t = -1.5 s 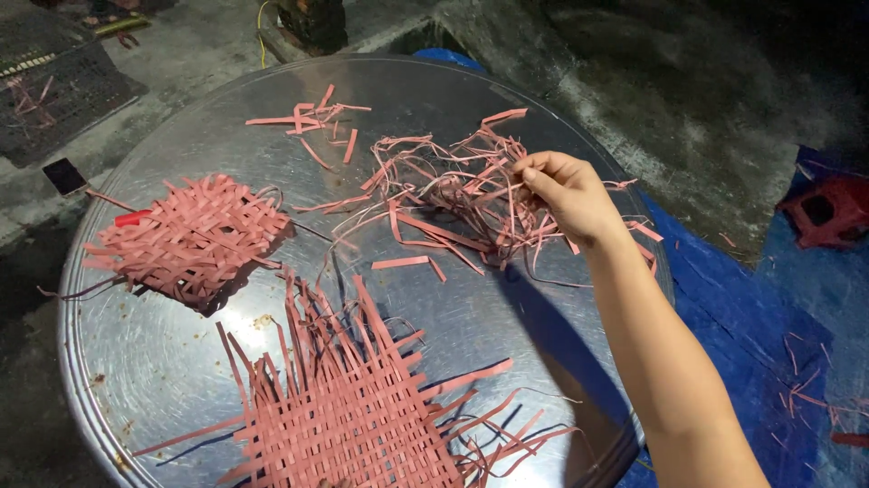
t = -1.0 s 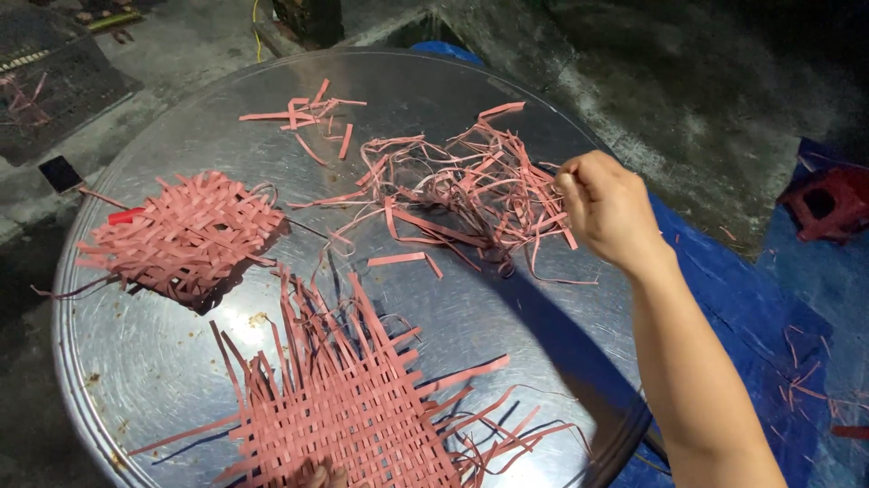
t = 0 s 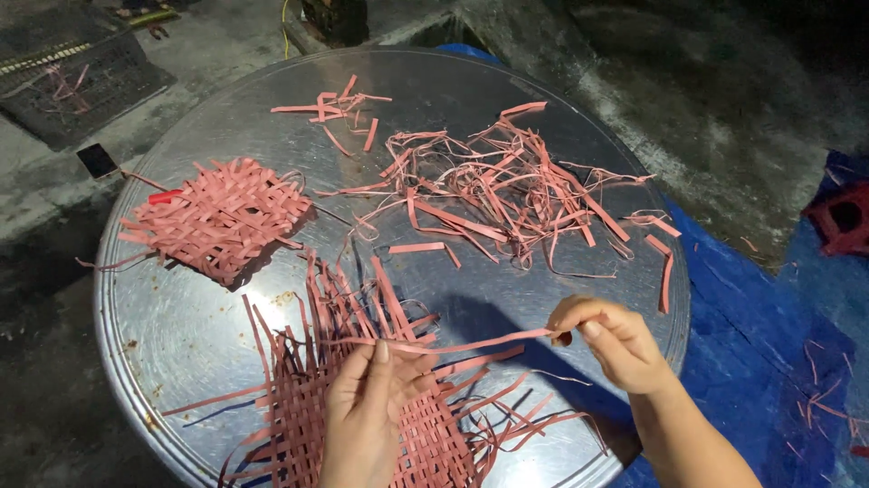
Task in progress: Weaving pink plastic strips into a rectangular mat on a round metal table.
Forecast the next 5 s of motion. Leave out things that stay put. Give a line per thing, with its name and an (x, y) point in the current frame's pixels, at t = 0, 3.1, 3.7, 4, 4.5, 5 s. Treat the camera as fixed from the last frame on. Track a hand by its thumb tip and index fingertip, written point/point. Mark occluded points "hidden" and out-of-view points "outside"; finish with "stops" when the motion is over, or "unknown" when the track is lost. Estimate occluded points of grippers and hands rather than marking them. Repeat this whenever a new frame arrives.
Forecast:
long pink plastic strip: (451, 348) (439, 323) (461, 297) (466, 287) (473, 294) (477, 297)
flat rectangular pink woven mat: (369, 418) (389, 399) (433, 390) stops
left hand: (381, 348)/(412, 349) (298, 447)/(296, 437) (494, 380)/(487, 336) (496, 359)/(478, 320) (494, 361)/(476, 316) (495, 358)/(484, 318)
right hand: (587, 326)/(560, 331) (458, 303)/(447, 323) (503, 292)/(491, 316) (502, 288)/(497, 307) (496, 316)/(497, 314) (500, 322)/(496, 321)

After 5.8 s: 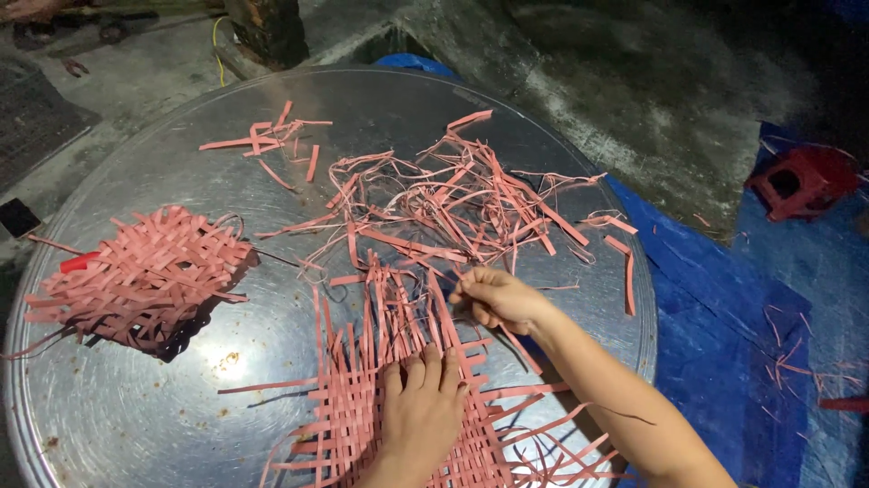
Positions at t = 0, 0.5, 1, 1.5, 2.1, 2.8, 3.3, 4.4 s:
long pink plastic strip: (492, 316) (484, 320) (489, 324) (462, 344) (461, 346) (453, 345) (453, 345) (433, 350)
right hand: (462, 284)/(457, 296) (458, 279)/(454, 289) (463, 276)/(464, 287) (456, 312)/(446, 319) (444, 315)/(449, 326) (462, 333)/(461, 317) (480, 327)/(479, 331) (480, 329)/(475, 335)

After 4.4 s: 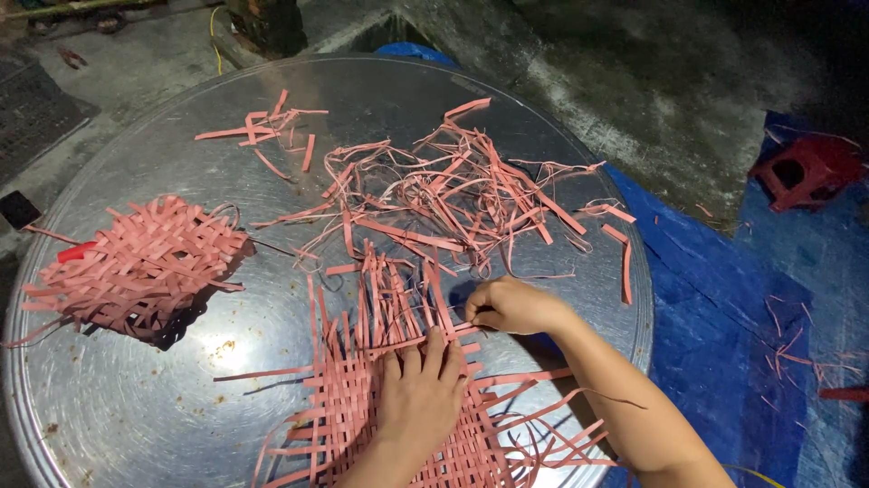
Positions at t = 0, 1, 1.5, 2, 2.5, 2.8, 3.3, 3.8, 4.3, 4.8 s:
long pink plastic strip: (428, 339) (412, 340) (420, 338) (423, 334) (430, 329) (443, 329) (449, 336) (474, 345) (473, 350) (473, 354)
left hand: (466, 381)/(454, 342) (449, 381)/(435, 364) (423, 348)/(404, 330) (398, 330)/(405, 342) (419, 327)/(423, 314) (426, 317)/(434, 308) (424, 311)/(438, 298) (432, 304)/(441, 297) (441, 299)/(439, 297) (451, 296)/(405, 296)
right hand: (475, 318)/(470, 324) (439, 323)/(441, 328) (442, 332)/(431, 331) (441, 342)/(431, 333) (441, 332)/(443, 330) (447, 332)/(453, 329) (454, 340)/(458, 335) (457, 347)/(458, 343) stops

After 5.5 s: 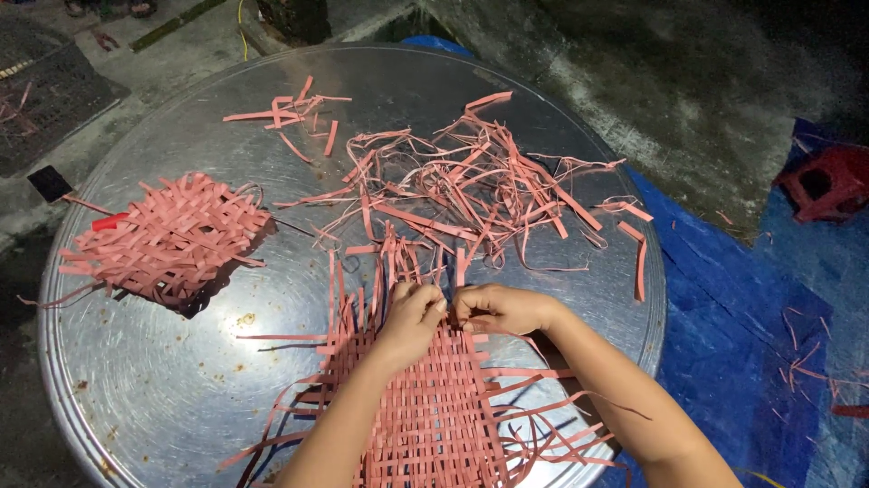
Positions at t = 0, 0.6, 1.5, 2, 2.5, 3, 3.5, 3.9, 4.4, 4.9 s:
long pink plastic strip: (468, 325) (473, 337) (473, 341) (475, 343) (478, 341) (478, 344) (478, 343) (452, 323) (441, 318) (425, 317)
left hand: (441, 305)/(441, 307) (453, 312)/(450, 299) (437, 308)/(431, 304) (434, 321)/(428, 323) (431, 315)/(449, 294) (447, 313)/(446, 309) (451, 313)/(456, 294) (449, 330)/(458, 331) (435, 325)/(439, 310) (435, 326)/(422, 327)
right hand: (462, 329)/(467, 324) (460, 331)/(463, 328) (461, 340)/(461, 334) (464, 342)/(463, 334) (467, 340)/(466, 335) (465, 342)/(464, 334) (466, 339)/(464, 332) (460, 316)/(456, 317) (453, 317)/(447, 322) (451, 321)/(450, 323)

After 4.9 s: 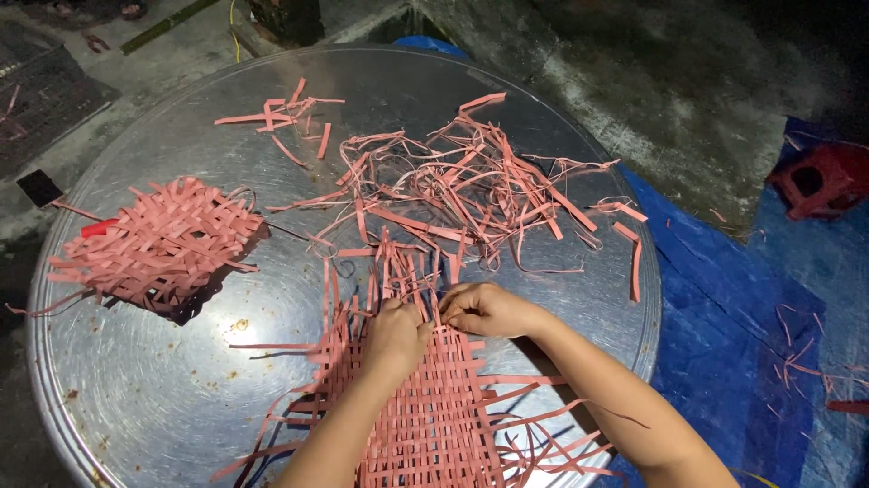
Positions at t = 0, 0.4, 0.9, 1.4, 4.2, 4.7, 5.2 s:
long pink plastic strip: (421, 320) (414, 297) (418, 300) (416, 302) hidden hidden hidden
right hand: (446, 324)/(445, 326) (457, 311)/(455, 307) (442, 334)/(449, 333) (431, 332)/(434, 328) stops

